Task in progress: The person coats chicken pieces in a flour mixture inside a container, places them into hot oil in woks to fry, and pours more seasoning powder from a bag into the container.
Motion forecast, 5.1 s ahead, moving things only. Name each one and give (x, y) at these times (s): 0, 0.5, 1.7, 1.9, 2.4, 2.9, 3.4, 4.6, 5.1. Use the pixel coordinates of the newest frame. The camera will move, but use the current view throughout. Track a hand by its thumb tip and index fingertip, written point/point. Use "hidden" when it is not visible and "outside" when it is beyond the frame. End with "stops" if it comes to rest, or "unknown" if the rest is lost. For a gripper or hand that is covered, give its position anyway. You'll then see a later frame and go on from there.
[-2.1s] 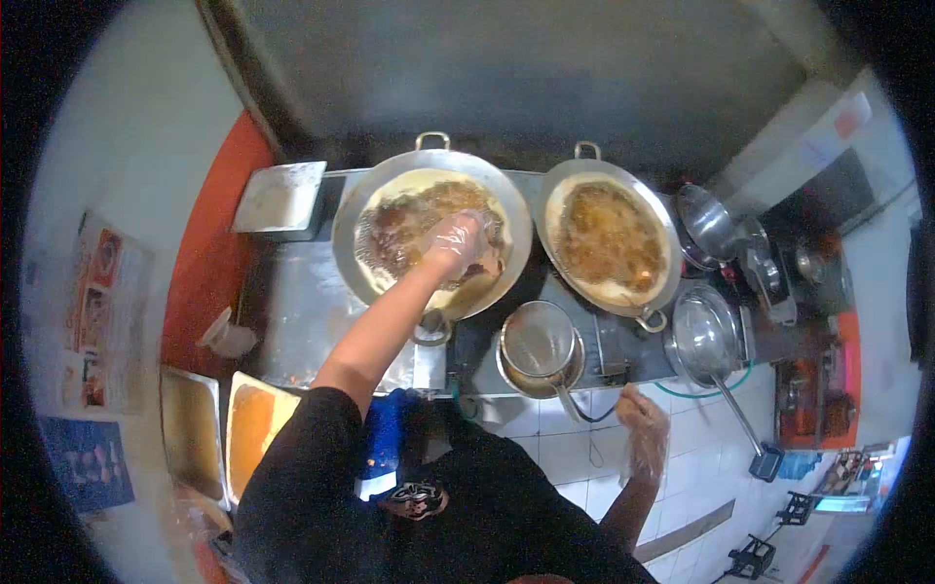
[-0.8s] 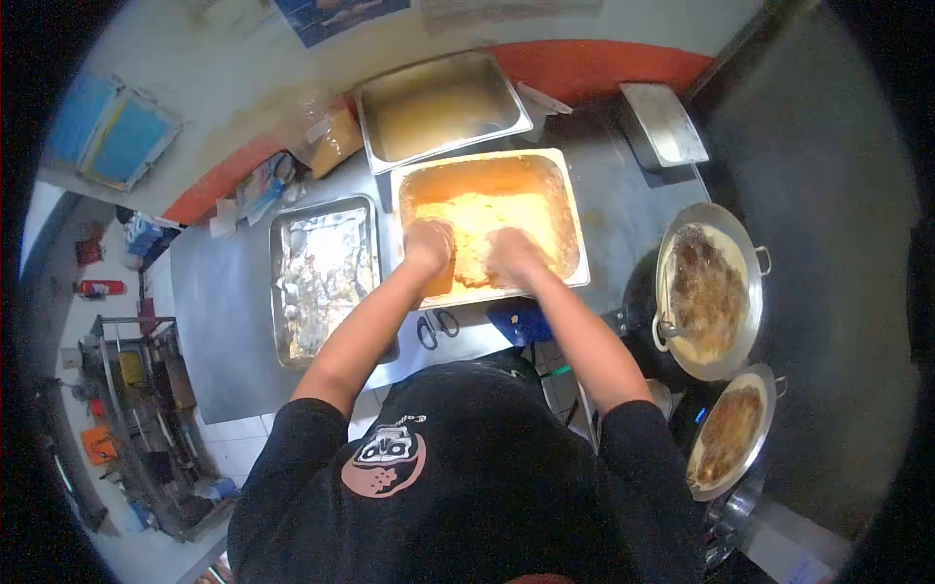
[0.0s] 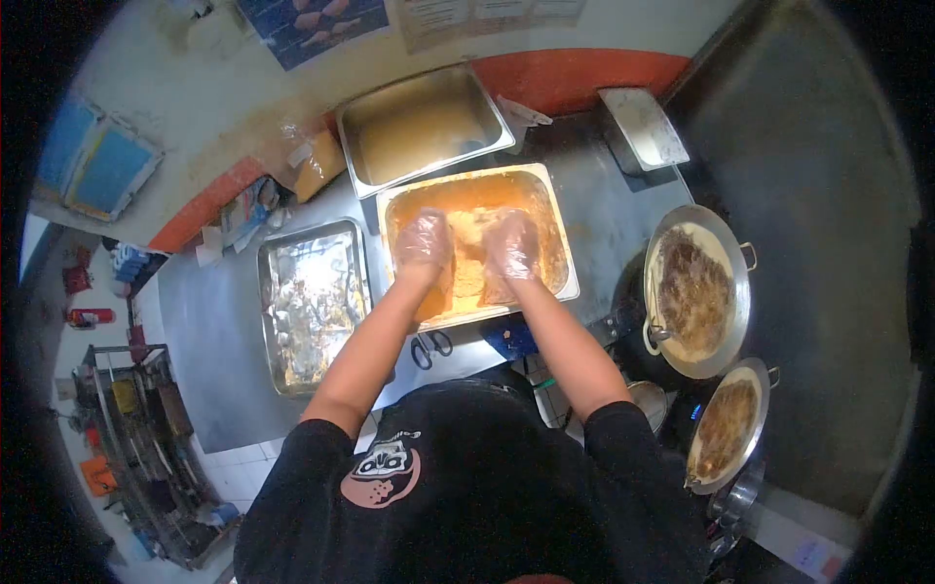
flour-coated chicken piece: (500, 226) (489, 230) (718, 321) (699, 341) (740, 316) hidden hidden hidden hidden
flour-coated chicken piece: hidden (449, 235) (429, 251) (443, 230) (524, 227) (683, 234) (677, 268) hidden hidden
flour-coated chicken piece: hidden hidden hidden hidden hidden hidden hidden (492, 271) (503, 247)
flour-coated chicken piece: hidden hidden hidden hidden hidden hidden hidden (462, 266) (465, 243)
left hand: (452, 233)/(449, 233) (457, 236)/(450, 240) (414, 239)/(405, 227) (432, 229)/(421, 212) (505, 213)/(499, 198) (677, 237)/(686, 216) (687, 260)/(682, 247) (466, 256)/(459, 253) (456, 228)/(455, 225)
right hand: (483, 226)/(489, 225) (480, 227)/(483, 227) (718, 318)/(722, 322) (712, 334)/(715, 334) (750, 314)/(752, 318) (792, 374)/(795, 368) (692, 501)/(686, 497) (488, 252)/(486, 255) (506, 233)/(516, 226)

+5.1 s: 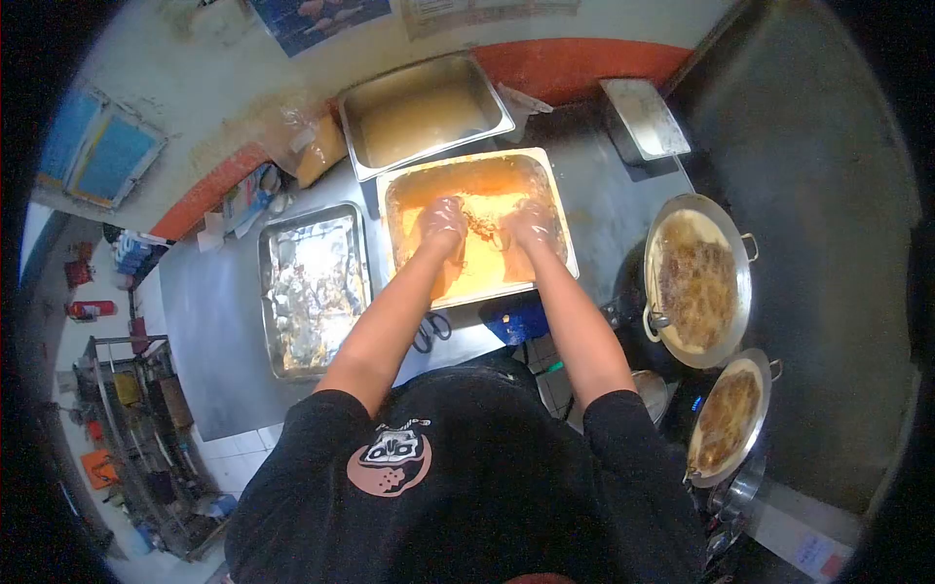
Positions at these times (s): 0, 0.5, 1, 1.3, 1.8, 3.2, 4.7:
flour-coated chicken piece: (503, 231) (505, 227) (498, 206) hidden hidden hidden hidden
flour-coated chicken piece: (465, 226) (476, 223) hidden hidden hidden (482, 201) hidden
left hand: (456, 211)/(455, 209) (468, 210)/(465, 206) (465, 212)/(461, 212) (460, 211)/(463, 210) (467, 215)/(462, 212) (472, 197)/(476, 181) (574, 233)/(607, 199)
right hand: (506, 217)/(516, 210) (513, 214)/(514, 212) (486, 206)/(491, 209) (480, 209)/(487, 210) (481, 211)/(485, 219) (749, 327)/(755, 314) (664, 327)/(649, 291)

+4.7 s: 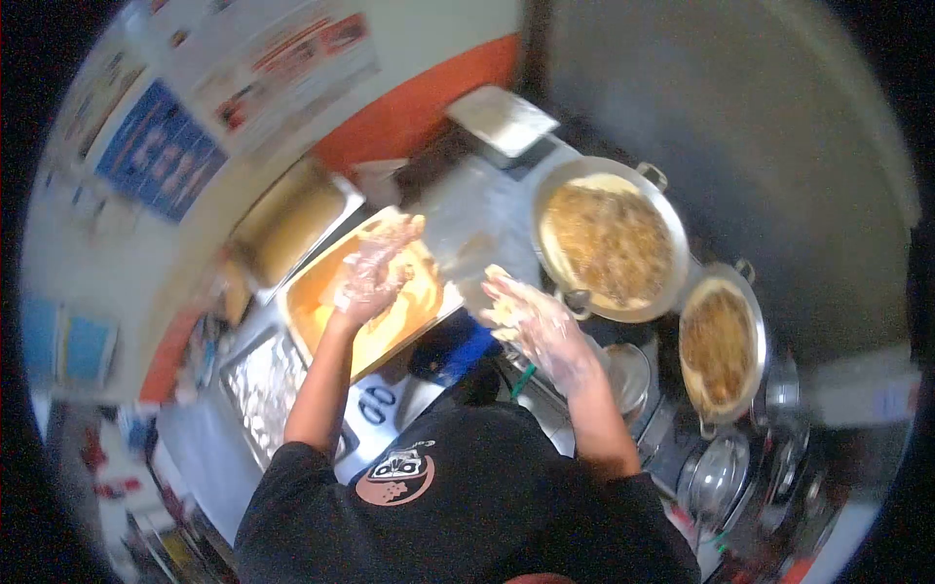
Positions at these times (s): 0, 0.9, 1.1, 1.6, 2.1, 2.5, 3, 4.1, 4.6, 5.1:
left hand: (408, 270)/(419, 227) (332, 307)/(332, 297) (332, 296)/(331, 290) (354, 299)/(362, 290) (360, 292)/(360, 290) (335, 291)/(335, 287) (340, 299)/(343, 299) (316, 327)/(321, 328) (314, 330)/(318, 328) (315, 336)/(319, 334)
right hand: (515, 310)/(498, 283) (331, 298)/(332, 301) (342, 298)/(343, 297) (382, 270)/(372, 277) (380, 282)/(374, 282) (377, 295)/(372, 294) (387, 336)/(375, 311) unknown

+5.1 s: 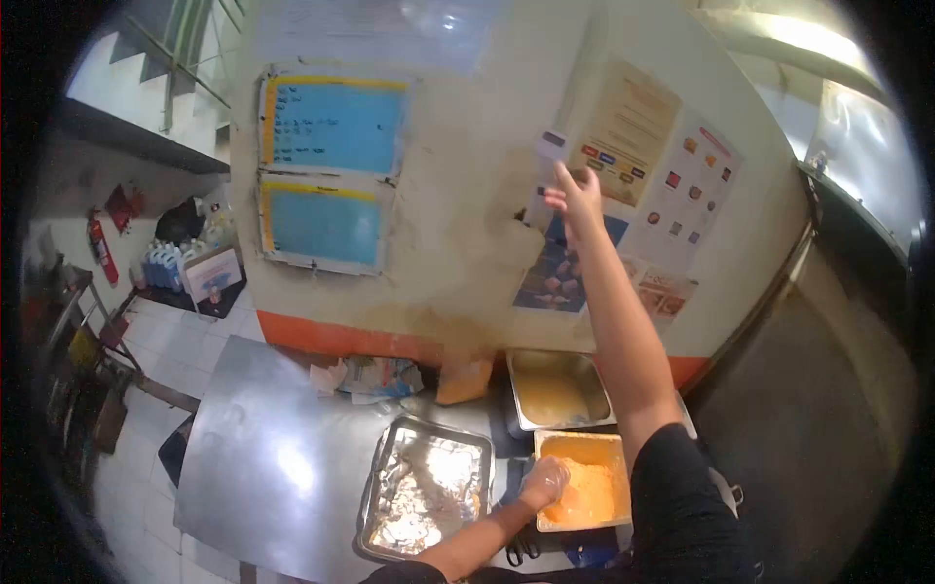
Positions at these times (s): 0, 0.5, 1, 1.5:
left hand: (558, 481)/(557, 482) (597, 463)/(582, 434) (605, 491)/(604, 482) (560, 503)/(564, 492)
right hand: (557, 174)/(577, 170) (580, 492)/(590, 482) (609, 472)/(606, 473) (622, 515)/(636, 499)

